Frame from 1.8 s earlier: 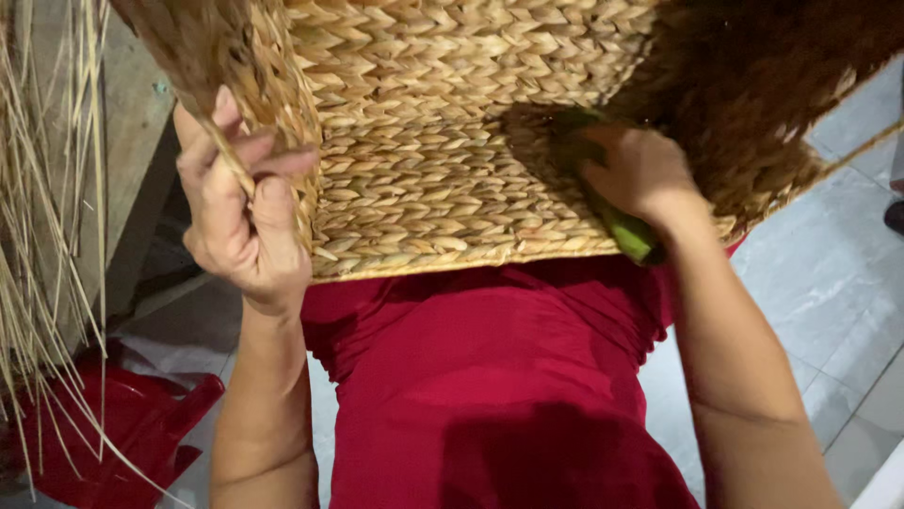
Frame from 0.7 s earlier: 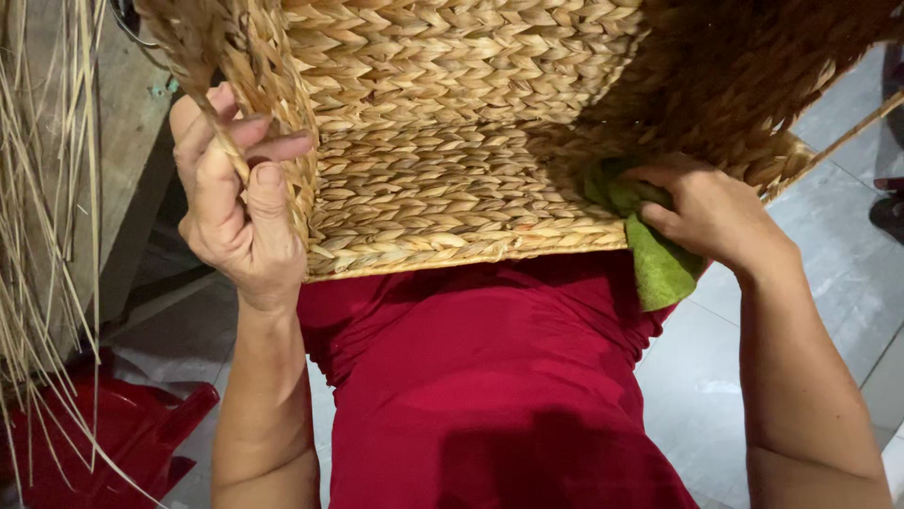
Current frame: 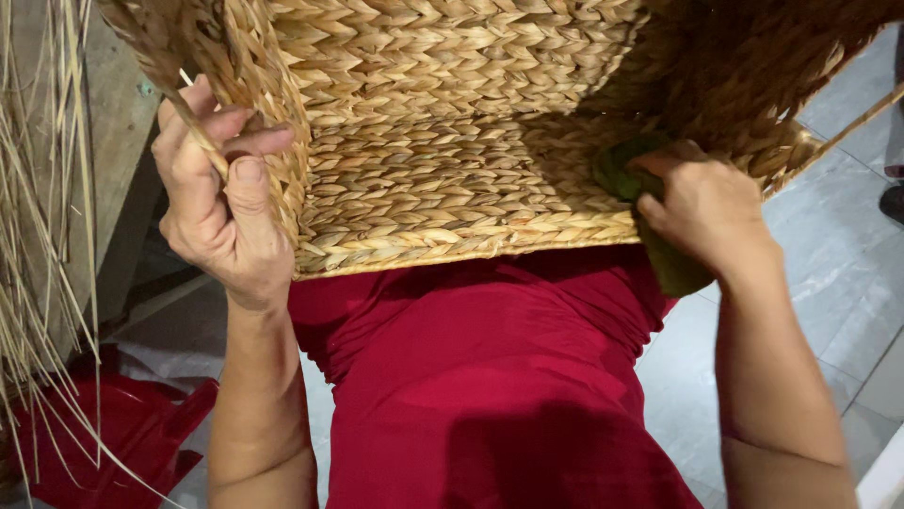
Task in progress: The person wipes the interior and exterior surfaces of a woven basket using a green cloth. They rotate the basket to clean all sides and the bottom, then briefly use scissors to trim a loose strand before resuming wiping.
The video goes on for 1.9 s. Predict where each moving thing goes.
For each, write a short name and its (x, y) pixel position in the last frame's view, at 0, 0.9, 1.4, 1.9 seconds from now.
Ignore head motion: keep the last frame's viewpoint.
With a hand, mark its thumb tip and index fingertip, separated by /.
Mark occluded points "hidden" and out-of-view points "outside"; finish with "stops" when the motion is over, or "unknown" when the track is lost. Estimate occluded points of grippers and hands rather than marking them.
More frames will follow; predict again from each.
woven rectangular basket: (487, 92) (504, 108) (515, 98) (505, 104)
green cloth: (650, 212) (579, 171) (618, 174) (651, 204)
left hand: (244, 155)/(234, 113) (245, 122)/(235, 71) (248, 43)/(257, 21) (235, 151)/(215, 103)
right hand: (645, 201)/(641, 163) (554, 155)/(539, 117) (588, 156)/(578, 128) (619, 163)/(618, 126)

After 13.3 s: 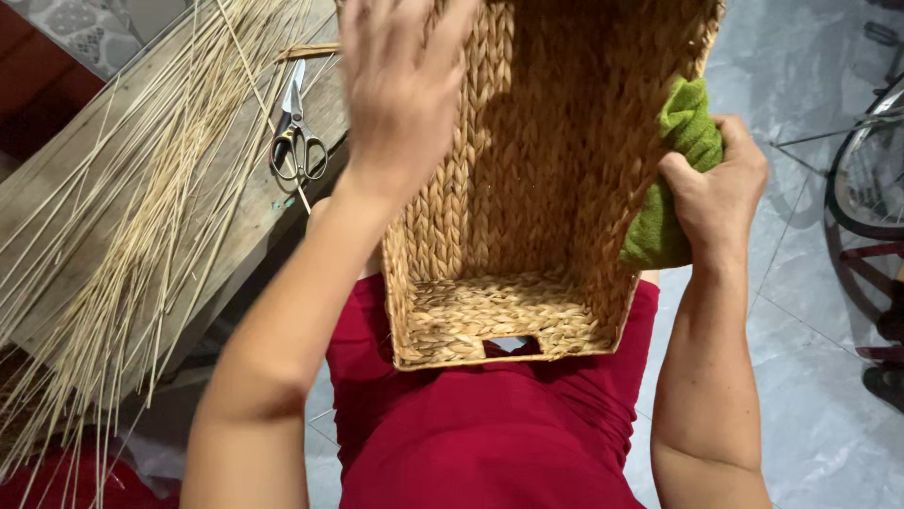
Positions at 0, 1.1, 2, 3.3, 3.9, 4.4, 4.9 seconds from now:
woven rectangular basket: (523, 156) (515, 191) (527, 215) (512, 207) (525, 207) (531, 209) (504, 213)
green cloth: (674, 173) (627, 404) (541, 330) (503, 290) (487, 277) (576, 294) (466, 302)
left hand: (452, 48)/outside (449, 100)/(496, 73) (383, 107)/(359, 105) (349, 135)/(338, 129) (351, 128)/(336, 106) (350, 132)/(328, 102) (336, 147)/(303, 90)
right hand: (675, 157)/(693, 126) (608, 377)/(596, 348) (517, 318)/(514, 296) (509, 278)/(484, 259) (501, 292)/(480, 275) (579, 295)/(560, 283) (490, 313)/(467, 300)

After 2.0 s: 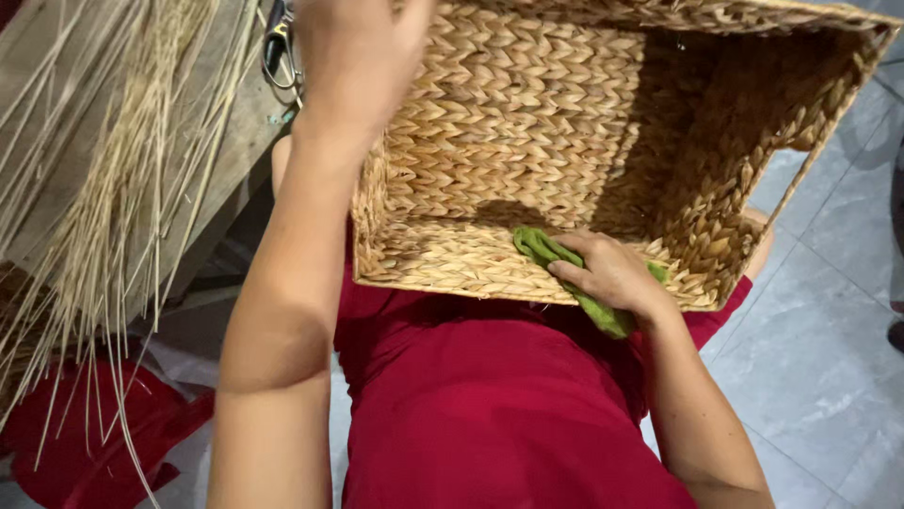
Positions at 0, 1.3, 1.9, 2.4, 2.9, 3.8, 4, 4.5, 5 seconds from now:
woven rectangular basket: (586, 148) (569, 137) (585, 139) (591, 141) (553, 144) (600, 150) (604, 146) (608, 131) (605, 127)
green cloth: (576, 280) (537, 232) (522, 217) (619, 242) (496, 243) (506, 226) (585, 217) (471, 84) (507, 120)
left hand: outside (372, 30)/(359, 20) (374, 20)/outside (373, 26)/outside (356, 46)/outside (399, 50)/outside (399, 55)/outside (403, 51)/outside (408, 49)/outside
right hand: (551, 266)/(549, 240) (546, 219)/(518, 195) (536, 235)/(513, 214) (622, 244)/(602, 228) (522, 258)/(497, 242) (534, 250)/(513, 237) (598, 241)/(582, 223) (469, 140)/(467, 102) (523, 144)/(506, 112)

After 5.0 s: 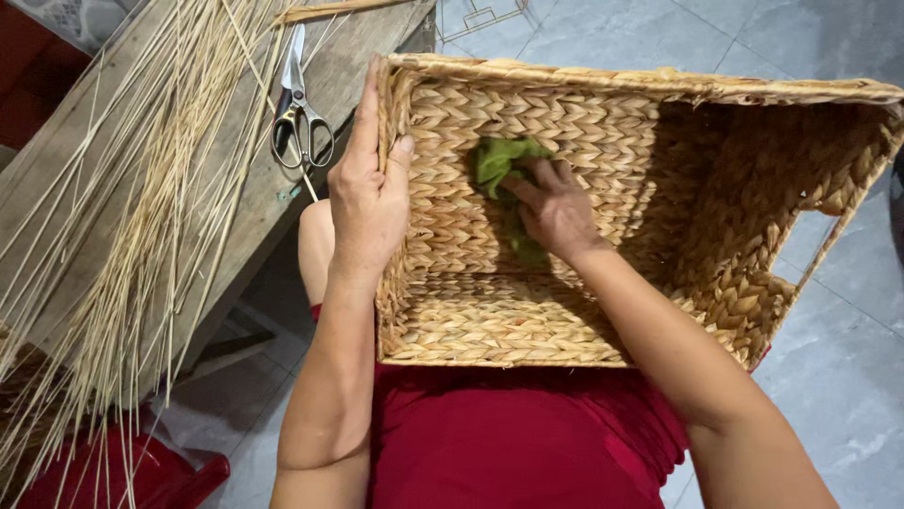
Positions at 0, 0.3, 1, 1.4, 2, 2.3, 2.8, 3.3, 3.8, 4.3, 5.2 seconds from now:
woven rectangular basket: (607, 212) (610, 211) (610, 218) (606, 216) (612, 212) (593, 212) (588, 215) (592, 212) (593, 208) (611, 215) (598, 207)
green cloth: (506, 181) (483, 139) (644, 179) (629, 165) (458, 190) (502, 201) (451, 248) (477, 222) (513, 220) (518, 160) (589, 162)
left hand: (409, 141)/(367, 63) (412, 145)/(371, 68) (416, 143)/(383, 70) (403, 152)/(365, 84) (404, 149)/(365, 86) (400, 147)/(360, 90) (400, 149)/(359, 93) (399, 151)/(358, 94) (400, 150)/(357, 90) (401, 148)/(362, 87) (404, 141)/(369, 74)
right hand: (522, 203)/(504, 174) (482, 174)/(473, 132) (655, 180)/(665, 138) (629, 181)/(645, 131) (495, 226)/(463, 203) (529, 223)/(489, 214) (503, 263)/(453, 267) (481, 238)/(466, 209) (525, 218)/(512, 183) (535, 172)/(523, 145) (588, 198)/(618, 149)

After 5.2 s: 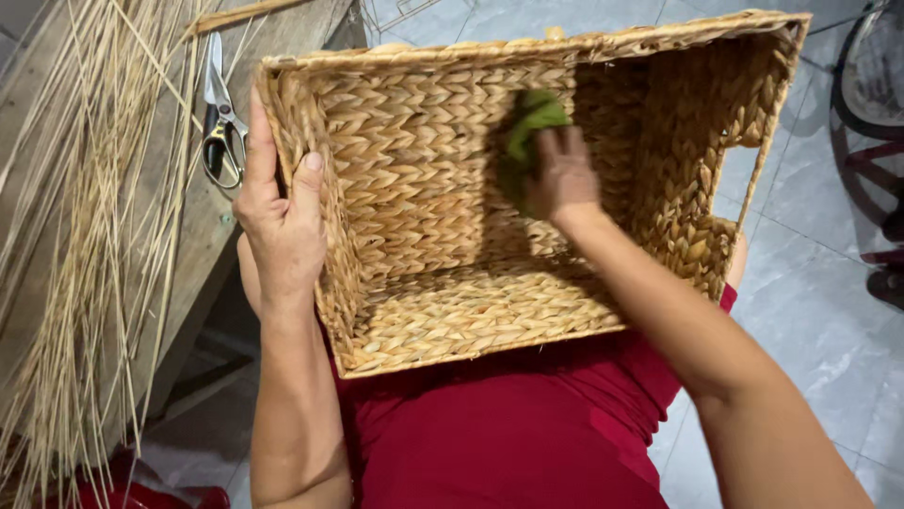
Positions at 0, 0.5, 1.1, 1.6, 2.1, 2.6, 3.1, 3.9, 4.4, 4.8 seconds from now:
woven rectangular basket: (523, 191) (534, 191) (541, 183) (538, 186) (522, 184) (536, 199) (524, 193) (503, 187) (498, 198) (493, 199)
green cloth: (530, 144) (520, 182) (505, 216) (551, 191) (582, 154) (559, 106) (422, 129) (398, 146) (402, 214) (554, 204)
left hand: (316, 155)/(260, 93) (320, 152)/(265, 93) (325, 144)/(272, 85) (320, 143)/(266, 80) (315, 151)/(261, 88) (330, 150)/(274, 80) (319, 157)/(259, 95) (323, 157)/(262, 107) (323, 156)/(286, 120) (316, 138)/(309, 159)
right hand: (534, 180)/(555, 126) (539, 209)/(534, 164) (554, 221)/(514, 201) (568, 215)/(560, 171) (598, 142)/(611, 110) (573, 146)/(547, 112) (430, 183)/(398, 141) (417, 181)/(396, 149) (432, 232)/(401, 226) (572, 211)/(559, 175)

